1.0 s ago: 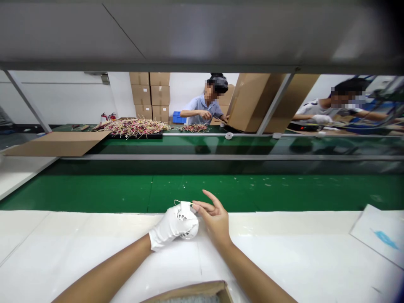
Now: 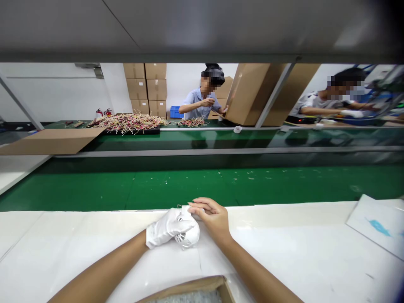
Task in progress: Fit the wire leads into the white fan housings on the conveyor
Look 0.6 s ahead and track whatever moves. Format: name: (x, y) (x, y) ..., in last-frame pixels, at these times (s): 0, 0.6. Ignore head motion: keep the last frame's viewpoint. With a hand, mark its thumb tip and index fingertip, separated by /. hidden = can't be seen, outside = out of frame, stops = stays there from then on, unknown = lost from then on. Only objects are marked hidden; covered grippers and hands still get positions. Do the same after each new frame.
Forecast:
left hand: (193, 224)/(186, 230) (200, 214)/(201, 218)

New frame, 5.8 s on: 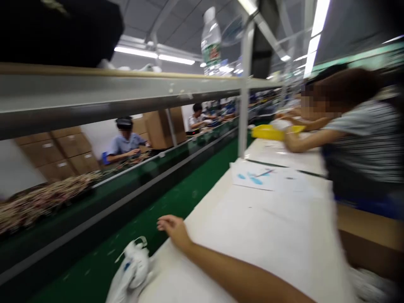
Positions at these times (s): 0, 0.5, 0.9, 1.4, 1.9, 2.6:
white fan housing with wire lead: (138, 266) (135, 266) (138, 266) (142, 268) (143, 276) (136, 285)
left hand: (130, 257)/(134, 248) (108, 302)/(107, 279) outside/(108, 279) outside/(107, 282) (114, 286)/(120, 272) (129, 260)/(147, 254)
right hand: (158, 222)/(157, 223) (147, 244)/(146, 242) (147, 244)/(146, 243) (150, 240)/(149, 237) (150, 243)/(150, 235) (145, 252)/(147, 242)

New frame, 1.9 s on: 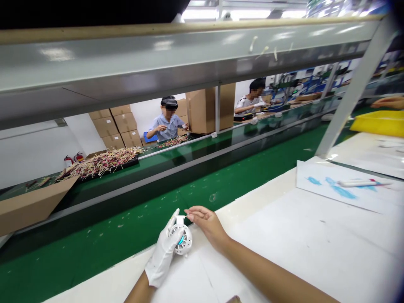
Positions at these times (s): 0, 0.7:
left hand: (159, 236)/(162, 228) (172, 222)/(186, 223)

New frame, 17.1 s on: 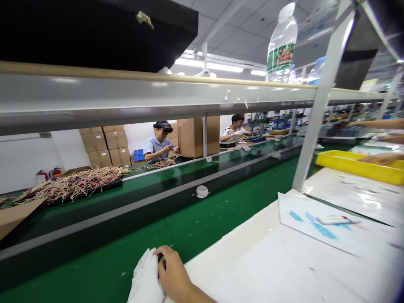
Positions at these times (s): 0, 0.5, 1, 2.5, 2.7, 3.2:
white fan housing with wire lead: (202, 192) (202, 192) (202, 192) outside outside outside
right hand: (164, 262)/(153, 258) (191, 221)/(186, 214) unknown

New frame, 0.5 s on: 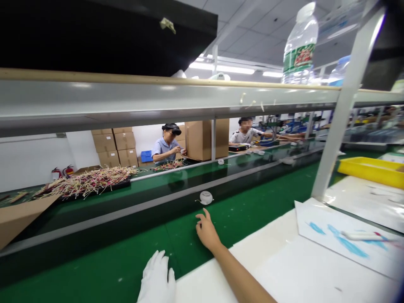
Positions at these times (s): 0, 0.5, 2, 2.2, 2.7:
white fan housing with wire lead: (206, 198) (206, 198) outside outside outside
left hand: (170, 271)/(167, 258) (168, 273)/(164, 251) outside/(189, 290) outside/(187, 295) (186, 289)/(183, 269)

